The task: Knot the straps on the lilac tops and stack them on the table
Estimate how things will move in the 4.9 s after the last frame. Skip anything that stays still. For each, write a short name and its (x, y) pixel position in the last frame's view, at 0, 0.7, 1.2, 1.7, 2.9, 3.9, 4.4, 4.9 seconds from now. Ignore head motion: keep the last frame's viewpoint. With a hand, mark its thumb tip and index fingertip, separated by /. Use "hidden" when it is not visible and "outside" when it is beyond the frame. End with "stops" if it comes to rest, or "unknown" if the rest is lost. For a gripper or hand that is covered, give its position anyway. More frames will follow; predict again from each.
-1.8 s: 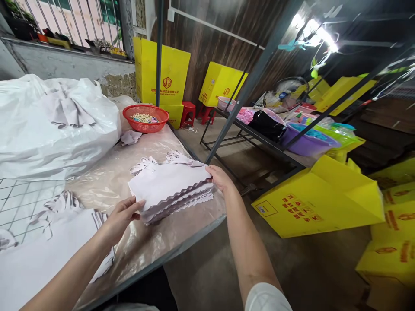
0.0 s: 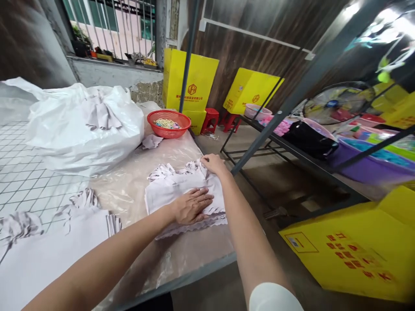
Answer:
lilac scalloped top: (182, 192) (185, 200) (178, 198) stops
lilac scalloped top: (55, 255) (55, 255) (55, 255) (55, 255) (5, 288) outside (97, 148) (172, 146)
left hand: (209, 218)/(214, 204) (186, 192)/(190, 178) (165, 193)/(162, 180) (117, 223)/(121, 203) outside unknown
right hand: (202, 159)/(201, 162) (198, 177)/(197, 167) (207, 179)/(207, 173) (174, 202)/(178, 185) (91, 257)/(109, 255) outside (169, 127)/(164, 130) (202, 140)/(200, 139)

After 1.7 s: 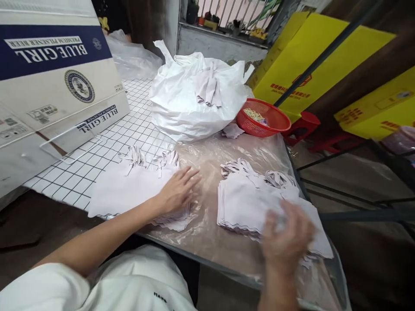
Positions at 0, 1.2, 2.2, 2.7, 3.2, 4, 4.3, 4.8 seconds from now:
lilac scalloped top: (136, 192) (137, 196) (115, 219) (223, 127) (274, 149) (275, 216) (266, 215) (266, 208)
left hand: (197, 195)/(202, 180) (94, 202)/(90, 207) unknown
right hand: (261, 211)/(270, 195) (177, 210)/(183, 214) (166, 242)/(174, 250) (317, 129)/(311, 132) (318, 156)/(316, 154) (335, 239)/(337, 253) (320, 242)/(325, 251) (293, 206)/(297, 197)

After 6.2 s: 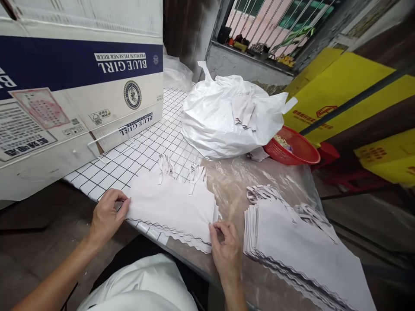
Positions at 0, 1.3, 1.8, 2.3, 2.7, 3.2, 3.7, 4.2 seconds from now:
lilac scalloped top: (172, 205) (173, 221) (203, 280) (313, 148) (315, 203) (332, 260) (314, 258) (308, 255)
left hand: (130, 198)/(126, 202) (132, 224)/(126, 223) unknown
right hand: (213, 225)/(211, 229) (211, 246)/(211, 252) (254, 268)/(244, 269) (412, 187)/(403, 188) (353, 214)/(354, 215) (381, 277)/(387, 291) (366, 294)/outside (377, 307)/outside

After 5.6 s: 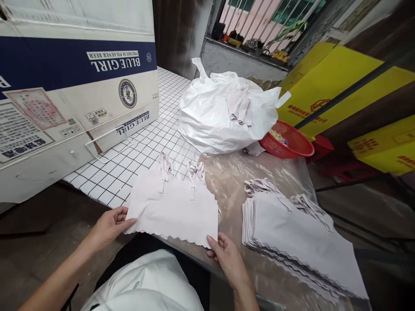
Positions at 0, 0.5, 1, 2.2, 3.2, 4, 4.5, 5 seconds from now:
lilac scalloped top: (172, 207) (181, 249) (314, 158) (324, 250) (300, 241) stops
lilac scalloped top: hidden hidden (168, 197) (168, 197) (168, 197) (172, 198) (174, 200) (174, 205)
right hand: (206, 233)/(206, 238) (229, 254)/(219, 257) (389, 174)/(387, 176) (370, 276)/(373, 295) (336, 268)/(334, 267) (210, 224)/(208, 223) (210, 222)/(209, 225) (211, 232)/(213, 239)

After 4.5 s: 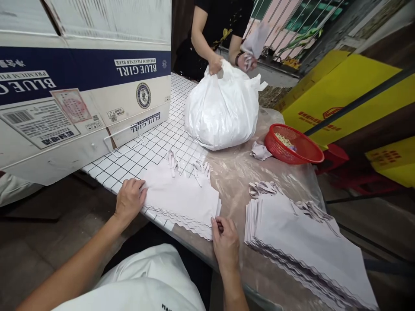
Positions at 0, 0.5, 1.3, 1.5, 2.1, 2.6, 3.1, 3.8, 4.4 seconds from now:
lilac scalloped top: (180, 195) (180, 199) (254, 202) (333, 165) (352, 225) (318, 248) (305, 242) stops
lilac scalloped top: hidden hidden (208, 216) (208, 216) (208, 216) (208, 216) (208, 216) (183, 199) (182, 203)
left hand: (144, 186)/(145, 184) (147, 197)/(140, 199) unknown
right hand: (213, 218)/(212, 222) (214, 227)/(216, 234) (375, 225)/(361, 228) outside outside (372, 287)/(376, 307) (344, 266)/(348, 258) (213, 217)/(214, 223) (217, 230)/(221, 236)

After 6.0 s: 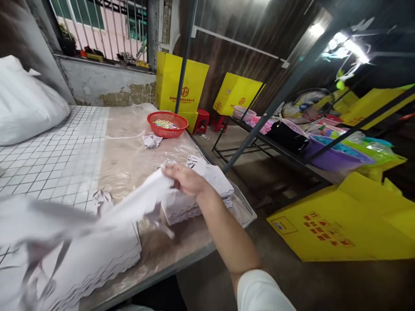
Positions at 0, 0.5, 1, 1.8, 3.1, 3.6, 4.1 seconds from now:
lilac scalloped top: (97, 220) (177, 147) (197, 158) (203, 189) (193, 181) (195, 179) (200, 183)
right hand: (155, 169)/(160, 176) (197, 143)/(195, 142) (222, 147)/(221, 148) (226, 182)/(233, 186) (204, 155)/(201, 158) (198, 154)/(193, 154) unknown

